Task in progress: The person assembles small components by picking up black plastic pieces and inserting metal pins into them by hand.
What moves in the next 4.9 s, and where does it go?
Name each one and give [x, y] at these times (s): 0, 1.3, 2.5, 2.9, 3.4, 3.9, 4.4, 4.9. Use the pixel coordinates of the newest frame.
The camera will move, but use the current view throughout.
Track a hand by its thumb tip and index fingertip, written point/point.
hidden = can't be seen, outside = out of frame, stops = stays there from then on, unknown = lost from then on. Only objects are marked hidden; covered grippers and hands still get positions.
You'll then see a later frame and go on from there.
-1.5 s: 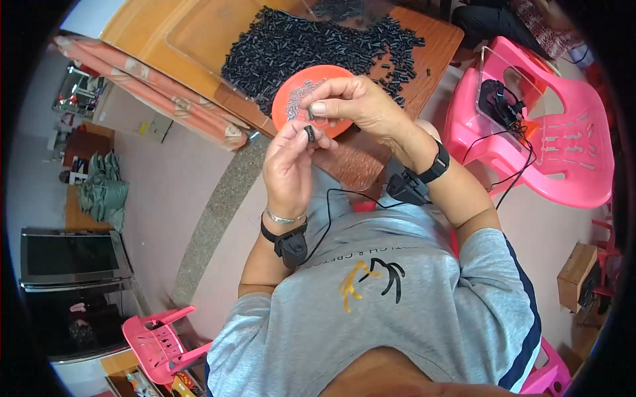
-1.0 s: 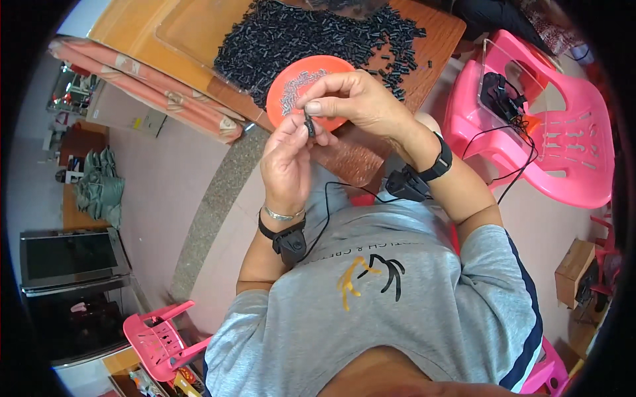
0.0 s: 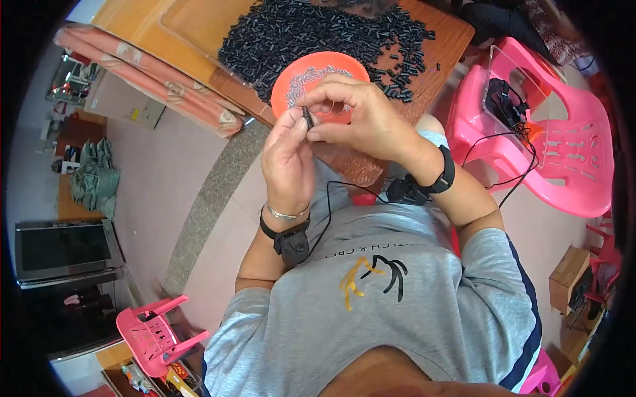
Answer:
left hand: [297, 115]/[314, 105] [282, 125]/[295, 126] [295, 128]/[307, 130] [308, 126]/[323, 126] [308, 127]/[324, 125] [304, 126]/[319, 123] [305, 127]/[320, 122] [302, 126]/[315, 120]
right hand: [314, 127]/[306, 106] outside [358, 78]/[354, 75] [320, 123]/[316, 122] [321, 130]/[311, 119] [319, 134]/[312, 119] [320, 139]/[316, 124] [320, 135]/[312, 119]

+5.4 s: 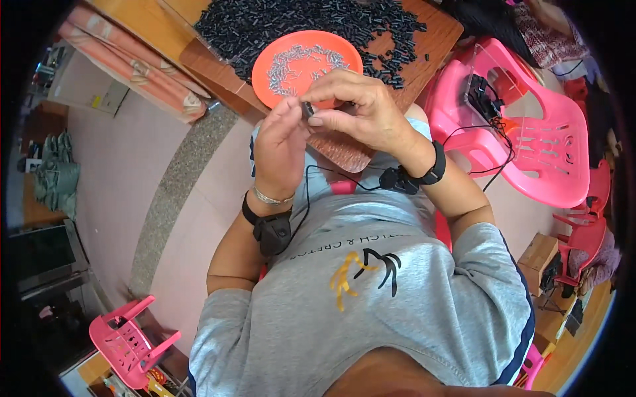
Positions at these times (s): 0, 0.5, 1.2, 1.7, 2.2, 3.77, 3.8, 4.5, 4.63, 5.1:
small black plastic housing: [307, 109] [308, 110] [300, 113] [289, 106] [288, 109] [298, 94] [299, 94] [301, 77] [300, 75] [292, 69]
left hand: [294, 106]/[309, 104] [298, 108]/[312, 101] [288, 107]/[304, 102] [279, 104]/[294, 107] [279, 105]/[294, 112] [294, 99]/[293, 95] [296, 98]/[295, 94] [296, 78]/[303, 81] [294, 73]/[303, 76] [284, 66]/[294, 69]
right hand: [317, 121]/[309, 101] [316, 120]/[311, 102] [310, 122]/[305, 103] [339, 73]/[340, 63] [385, 35]/[383, 30] [295, 64]/[312, 77] [295, 67]/[311, 79] [302, 71]/[306, 81] [305, 71]/[309, 78] [318, 64]/[319, 63]

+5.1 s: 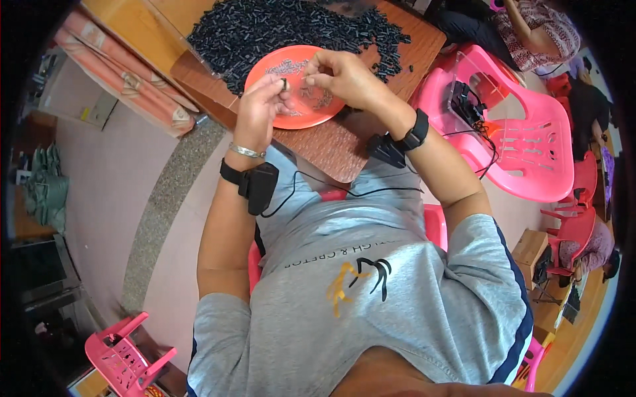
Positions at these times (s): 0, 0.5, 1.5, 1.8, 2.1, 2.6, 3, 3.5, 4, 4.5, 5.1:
small black plastic housing: [283, 84] [259, 106] [295, 119] [297, 119] [286, 117] [264, 115] [270, 116] [304, 127] [294, 123] [295, 124] [304, 128]
small black plastic insert: [410, 67] [410, 67] [410, 67] [410, 67] [410, 67] [385, 76] [357, 88] [310, 110] [303, 115] [308, 109] [304, 116]
left hand: [276, 81]/[286, 85] [254, 103]/[263, 107] [288, 115]/[299, 119] [288, 116]/[303, 117] [280, 118]/[297, 113] [255, 112]/[269, 112] [261, 112]/[275, 114] [295, 121]/[313, 118] [282, 118]/[301, 122] [284, 119]/[300, 124] [295, 122]/[308, 127]
right hand: [308, 79]/[309, 78] [304, 99]/[303, 93] [298, 100]/[294, 100] [299, 110]/[296, 111] [297, 122]/[297, 116] [408, 59]/[413, 56] [405, 64]/[412, 62] [318, 98]/[311, 94] [308, 108]/[298, 112] [313, 103]/[305, 103] [309, 111]/[306, 115]

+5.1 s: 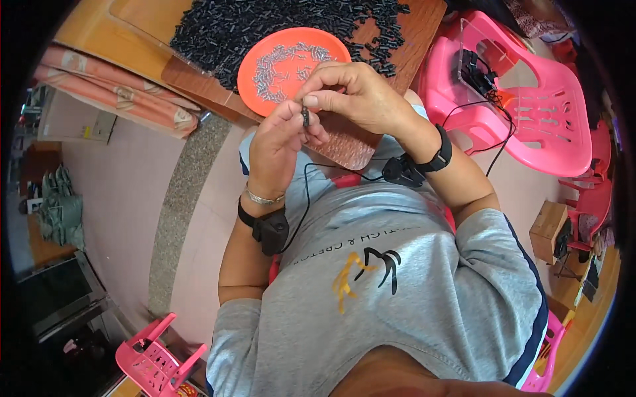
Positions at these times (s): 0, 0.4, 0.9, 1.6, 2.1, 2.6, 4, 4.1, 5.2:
small black plastic housing: [305, 118] [307, 121] [304, 122] [300, 118] [293, 116] [290, 114] hidden hidden hidden
small black plastic insert: [303, 106] [305, 111] [302, 113] [295, 112] [287, 106] [297, 102] hidden hidden hidden
left hand: [295, 113]/[310, 116] [297, 116]/[313, 118] [294, 115]/[313, 112] [288, 115]/[301, 112] [279, 112]/[294, 104] [272, 114]/[287, 100] [262, 115]/[278, 115] [246, 114]/[275, 108] [107, 32]/[155, 8]
right hand: [308, 100]/[305, 104] [309, 103]/[308, 105] [306, 109]/[305, 110] [303, 129]/[295, 103] [298, 126]/[287, 97] [295, 126]/[290, 103] [359, 11]/[357, 6] [367, 17]/[364, 12] [359, 29]/[360, 25]

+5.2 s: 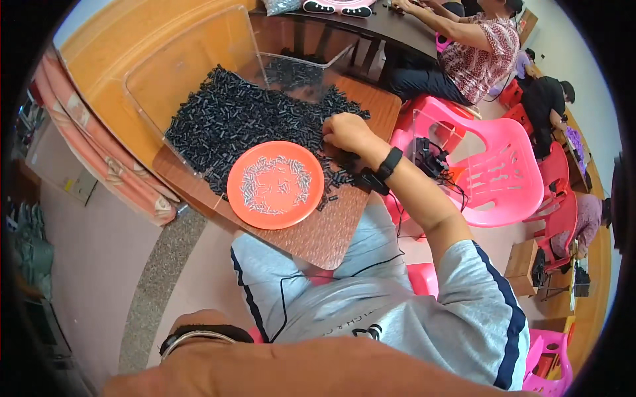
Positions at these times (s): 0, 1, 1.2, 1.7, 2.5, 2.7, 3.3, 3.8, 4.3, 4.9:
small black plastic housing: hidden hidden [320, 142] [317, 197] [296, 204] [295, 204] [297, 208] [274, 195] [209, 205] [183, 216]
left hand: [201, 190]/[236, 183] [212, 242]/[245, 236] [218, 260]/[248, 256] [291, 200]/[305, 202] [285, 203]/[302, 196] [287, 205]/[302, 195] [289, 207]/[303, 200] [265, 193]/[277, 197] [196, 209]/[220, 202] [168, 221]/[192, 216]
right hand: [328, 139]/[329, 134] [327, 139]/[327, 131] [322, 144]/[321, 139] [324, 198]/[316, 190] [306, 211]/[302, 196] [307, 213]/[304, 197] [309, 215]/[303, 202] [357, 153]/[359, 147] [360, 191]/[359, 186] [354, 187]/[351, 178]

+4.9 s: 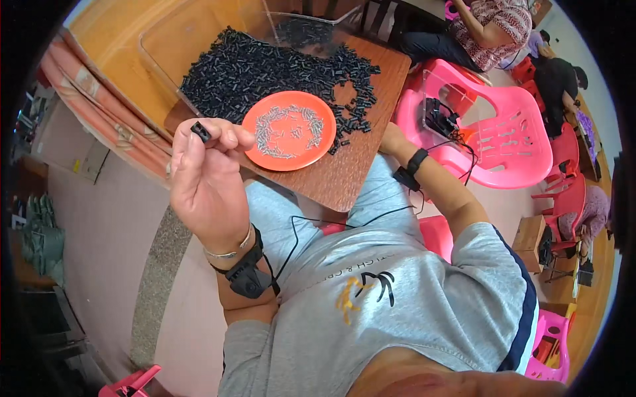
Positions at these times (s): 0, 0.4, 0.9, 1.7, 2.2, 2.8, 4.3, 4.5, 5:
small black plastic housing: [201, 132] [212, 128] [227, 121] [231, 118] [240, 109] [238, 106] [279, 113] [290, 115] [284, 114]
left hand: [186, 139]/[210, 131] [198, 134]/[222, 127] [210, 128]/[233, 123] [215, 123]/[237, 119] [233, 111]/[245, 108] [230, 110]/[242, 109] [276, 114]/[279, 115] [288, 120]/[288, 119] [283, 120]/[283, 120]
right hand: [364, 138]/[361, 131] [364, 137]/[364, 130] [365, 136]/[363, 130] [393, 109]/[401, 105] [327, 112]/[323, 105] [304, 137]/[302, 132] [285, 98]/[292, 103] [282, 105]/[292, 111] [286, 107]/[291, 114]

